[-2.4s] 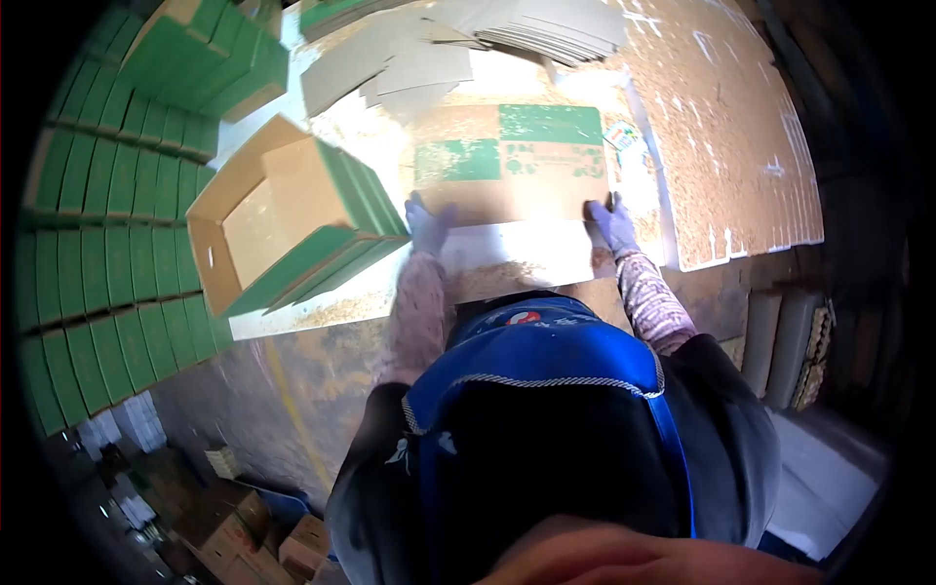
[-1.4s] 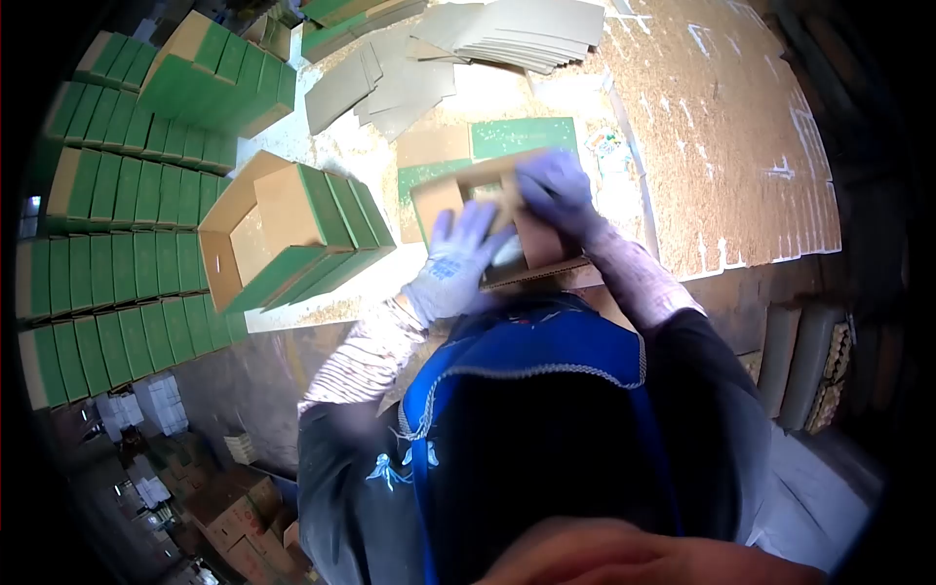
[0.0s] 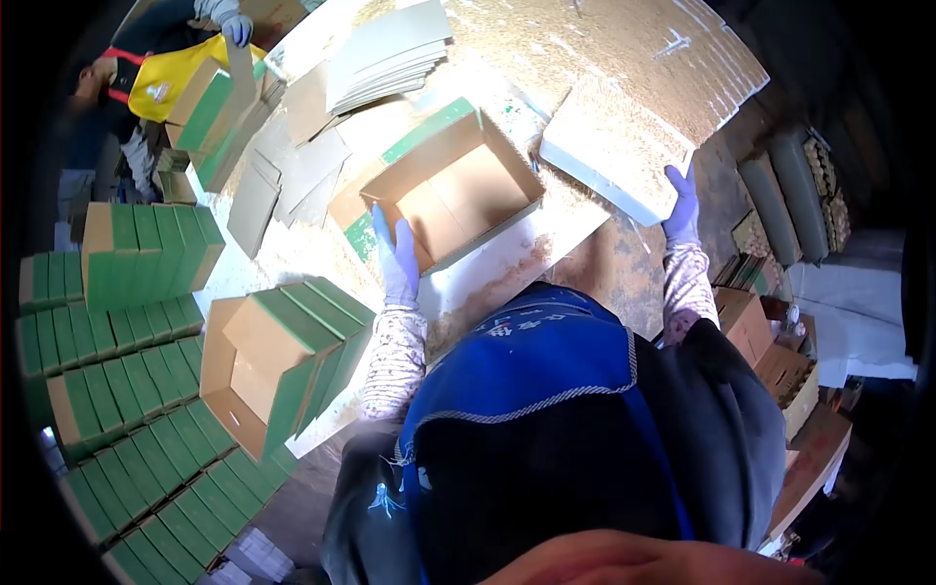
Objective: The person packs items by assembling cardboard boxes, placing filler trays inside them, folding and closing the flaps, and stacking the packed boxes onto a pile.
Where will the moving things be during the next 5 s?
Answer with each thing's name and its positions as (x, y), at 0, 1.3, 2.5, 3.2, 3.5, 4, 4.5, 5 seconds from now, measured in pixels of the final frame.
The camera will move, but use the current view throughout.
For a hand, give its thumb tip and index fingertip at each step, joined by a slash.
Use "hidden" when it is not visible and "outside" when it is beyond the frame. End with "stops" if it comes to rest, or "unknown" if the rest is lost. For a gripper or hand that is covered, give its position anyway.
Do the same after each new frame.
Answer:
green and brown cardboard box: (450, 187) (442, 192) (436, 205) (389, 230) (230, 315) (234, 376) stops
green and brown cardboard box: (358, 205) (358, 205) (358, 205) (358, 205) (358, 205) (358, 205) (418, 203) (417, 220)
white foam tray of sawdust: (617, 146) (441, 172) hidden (615, 152) (223, 315) hidden hidden hidden
grey cardboard sheet: hidden (387, 25) (406, 203) (373, 252) (209, 346) (218, 400) stops
small colorful leaflet: (553, 197) (529, 156) hidden hidden hidden hidden hidden hidden
left hand: (404, 222)/(378, 207) (472, 189)/(475, 179) (468, 238)/(464, 234) (374, 314)/(344, 299) (291, 427)/(268, 427) (384, 344)/(350, 340) (386, 291)/(364, 288) (374, 313)/(354, 311)
right hand: (667, 168)/(674, 146) (547, 171)/(543, 162) (455, 173)/(436, 160) (438, 180)/(426, 169) (254, 265)/(258, 262) (444, 176)/(459, 169) (538, 169)/(530, 148) (521, 199)/(520, 171)

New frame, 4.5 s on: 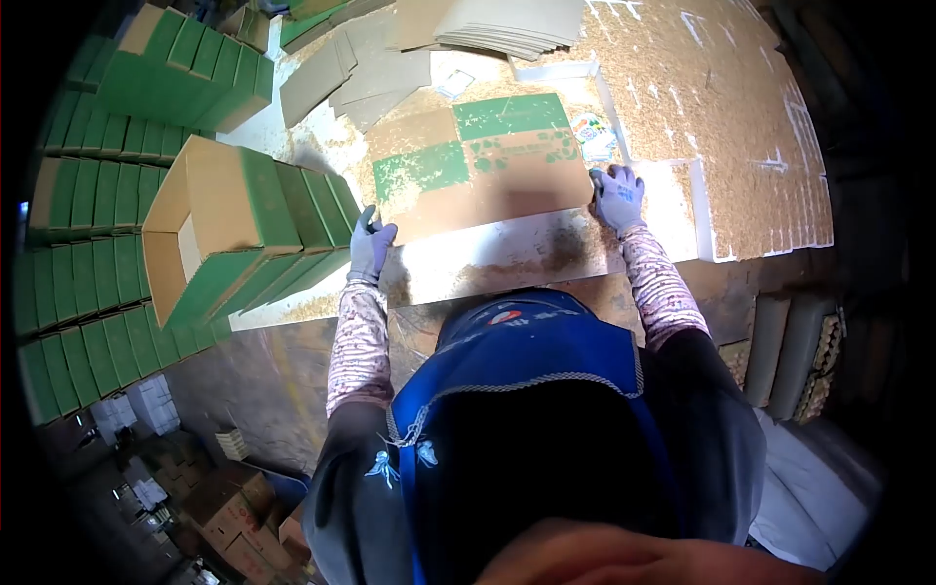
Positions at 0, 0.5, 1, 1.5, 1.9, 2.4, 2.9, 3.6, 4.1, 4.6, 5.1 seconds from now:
green and brown cardboard box: (480, 164) (466, 178) (478, 181) (473, 224) (464, 186) (477, 199) (464, 194) (476, 192) stops
white foam tray of sawdust: (658, 117) (658, 117) (658, 117) (658, 117) (658, 117) (652, 115) (565, 143) (472, 190) (479, 189) (479, 189) hidden
grey cardboard sheet: (519, 15) (519, 15) (519, 15) (519, 15) (519, 15) (519, 15) (519, 15) (519, 15) (524, 24) (509, 40) (475, 173)
small colorful leaflet: (458, 83) (458, 83) (458, 83) (458, 83) hidden hidden hidden hidden (459, 75) (470, 196) hidden
left hand: (396, 223)/(377, 208) (375, 237)/(356, 226) (362, 208)/(357, 210) (449, 257)/(441, 203) (384, 206)/(396, 193) (416, 217)/(398, 193) (423, 199)/(402, 175) (488, 227)/(485, 177) (453, 81)/(449, 75) (442, 168)/(436, 159) (473, 216)/(469, 181)
right hand: (593, 193)/(596, 171) (564, 211)/(577, 186) (571, 143)/(587, 113) (529, 211)/(522, 189) (530, 138)/(530, 142) (666, 131)/(686, 161) (630, 151)/(643, 124) (521, 128)/(520, 126) (537, 45)/(539, 30) (564, 9)/outside (510, 197)/(504, 189)

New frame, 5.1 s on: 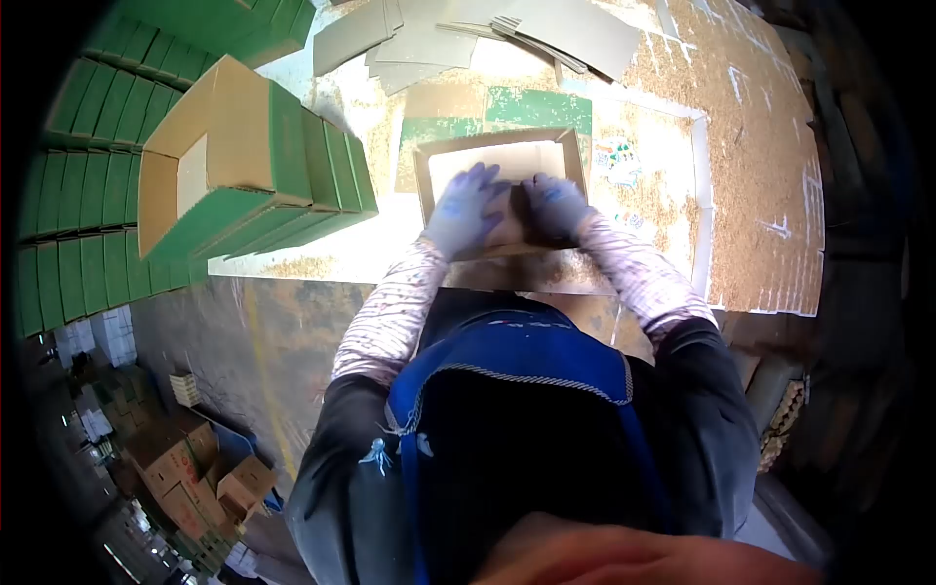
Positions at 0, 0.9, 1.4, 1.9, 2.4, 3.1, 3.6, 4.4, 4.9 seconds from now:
green and brown cardboard box: (500, 193) (459, 136) (167, 180) (175, 160) stops
green and brown cardboard box: (494, 114) (494, 114) (494, 114) (494, 114) (486, 151) (487, 205) (504, 228) (496, 199) (524, 194)
white foam tray of sawdust: (753, 256) (753, 256) (753, 256) (753, 256) (753, 256) (753, 256) (753, 256) (722, 263) (709, 245)
grey cardboard sheet: (497, 168) (490, 133) (181, 132) hidden hidden hidden hidden hidden hidden
left hand: (493, 211)/(498, 176) (261, 247)/(246, 228) (205, 236)/(176, 231) (400, 246)/(391, 213) (418, 183)/(404, 177) (418, 216)/(411, 214) (471, 204)/(466, 176) (460, 212)/(451, 173) (485, 199)/(468, 166)
right hand: (532, 201)/(527, 191) (553, 137)/(534, 114) (211, 123)/(227, 103) (443, 259)/(439, 243) (577, 199)/(592, 187) (587, 186)/(605, 145) (568, 290)/(556, 245) (732, 291)/(732, 303) (742, 286)/(740, 261)

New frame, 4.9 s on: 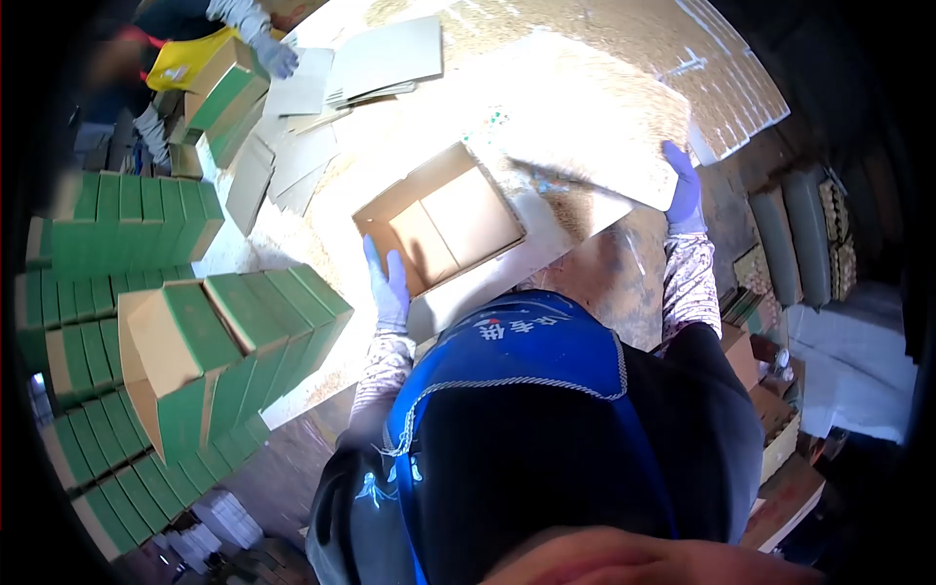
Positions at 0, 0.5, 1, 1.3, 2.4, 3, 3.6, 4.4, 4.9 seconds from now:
green and brown cardboard box: (241, 336) (241, 336) (241, 336) (241, 336) (241, 336) (241, 336) (241, 336) (255, 349) (277, 352)
green and brown cardboard box: (175, 366) (175, 366) (175, 366) (175, 366) (175, 366) (175, 366) (175, 366) (217, 353) (236, 354)
green and brown cardboard box: (439, 219) (428, 226) (428, 226) (428, 226) (428, 226) (399, 266) (133, 310) (146, 397) (158, 384)
white foam tray of sawdust: (603, 139) (419, 235) (438, 223) (423, 199) hidden hidden hidden hidden hidden
grey cardboard sheet: (388, 56) (388, 56) (388, 56) (388, 56) (433, 219) (451, 235) hidden hidden hidden
small colorful leaflet: (494, 120) (494, 120) (493, 122) (460, 106) hidden hidden hidden hidden hidden
stack of green cardboard boxes: (300, 329) (300, 329) (300, 329) (300, 329) (300, 329) (300, 329) (300, 329) (289, 364) (295, 364)
left hand: (393, 253)/(369, 237) (410, 253)/(368, 226) (467, 257)/(447, 208) (388, 147)/(383, 129) (414, 256)/(408, 233) (393, 271)/(382, 260) (197, 426)/(183, 422) (202, 413)/(193, 394) (243, 380)/(245, 364)
right hand: (665, 147)/(649, 126) (454, 211)/(446, 187) (475, 146)/(473, 132) (462, 114)/(461, 113) (449, 194)/(452, 185) (440, 232)/(447, 201) (189, 270)/(188, 239) (219, 296)/(223, 293) (243, 297)/(244, 299)

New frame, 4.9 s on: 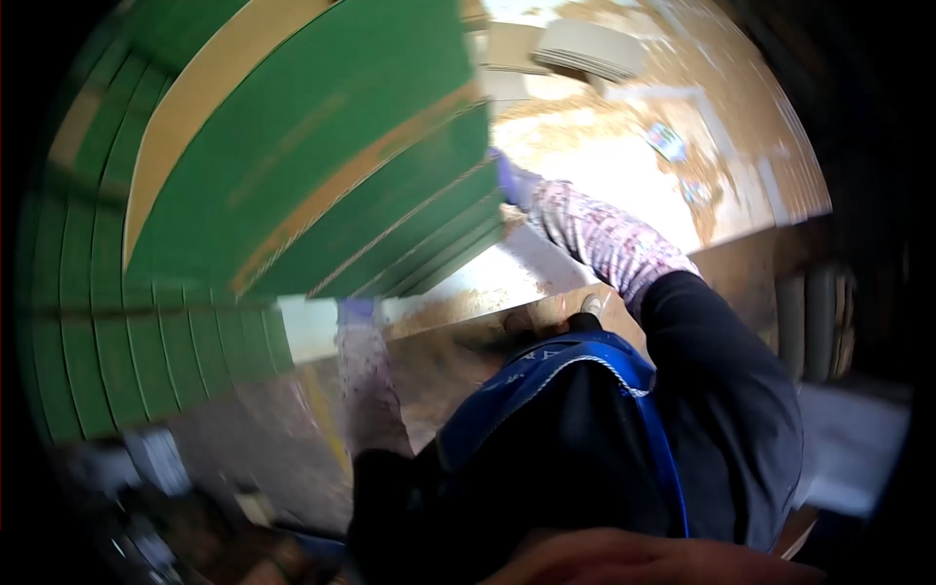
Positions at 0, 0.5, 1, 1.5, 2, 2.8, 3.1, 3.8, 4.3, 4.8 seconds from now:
green and brown cardboard box: (300, 146) (230, 171) (230, 171) (230, 171) (230, 171) (230, 171) (230, 171) hidden hidden hidden
stack of green cardboard boxes: (439, 259) (407, 254) (407, 254) (407, 254) (407, 254) (407, 254) (407, 254) hidden hidden hidden
strapped bundle of flat cartons: hidden (747, 529) (747, 550) (746, 555) (774, 471) (622, 255) (622, 239) (658, 213) stops
left hand: (342, 260)/(350, 243) (479, 327)/(475, 321) (688, 400)/(687, 391) (743, 527)/(749, 512) (774, 464)/(780, 453) (642, 304)/(622, 265) (636, 277)/(616, 237) (813, 236)/(810, 227) (819, 184)/(814, 165) (814, 174)/(806, 166)
right hand: (474, 135)/(455, 143) (631, 353)/(622, 353) (692, 568)/(682, 572) (699, 562)/(697, 557) (719, 496)/(714, 479) (684, 258)/(681, 248) (728, 354)/(726, 350) (826, 294)/(819, 292) (840, 298)/(834, 302) (831, 143)/(824, 136)

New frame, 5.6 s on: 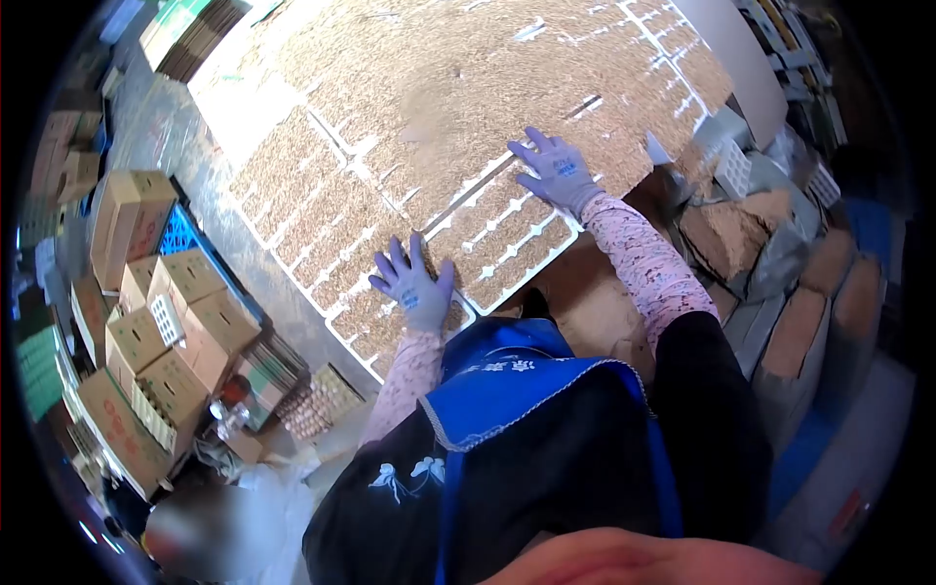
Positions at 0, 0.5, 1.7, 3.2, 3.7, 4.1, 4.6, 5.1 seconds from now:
white foam tray of sawdust: (392, 307) (385, 306) (376, 265) stops
white foam tray of sawdust: (505, 237) (496, 230) (575, 160) (522, 161) (507, 181) (493, 200) (472, 228) (472, 228)
white foam tray of sawdust: (607, 154) (607, 154) (679, 152) (662, 70) stops
white foam tray of sawdust: (665, 102) (665, 102) (736, 117) (664, 27) stops
dark knife: hidden hidden hidden hidden (786, 440) (755, 414) (611, 311) (349, 485)
left hand: (443, 265)/(412, 237) (437, 247)/(418, 222) (647, 157)/(631, 127) (637, 156)/(621, 128) (649, 185)/(633, 145) (694, 190)/(688, 168) (564, 411)/(552, 383) (352, 480)/(356, 464)
right hand: (521, 175)/(512, 143) (515, 172)/(508, 146) (724, 154)/(725, 137) (768, 201)/(772, 195) (786, 435)/(781, 446) (781, 424)/(778, 431) (644, 330)/(636, 334) (336, 489)/(345, 497)

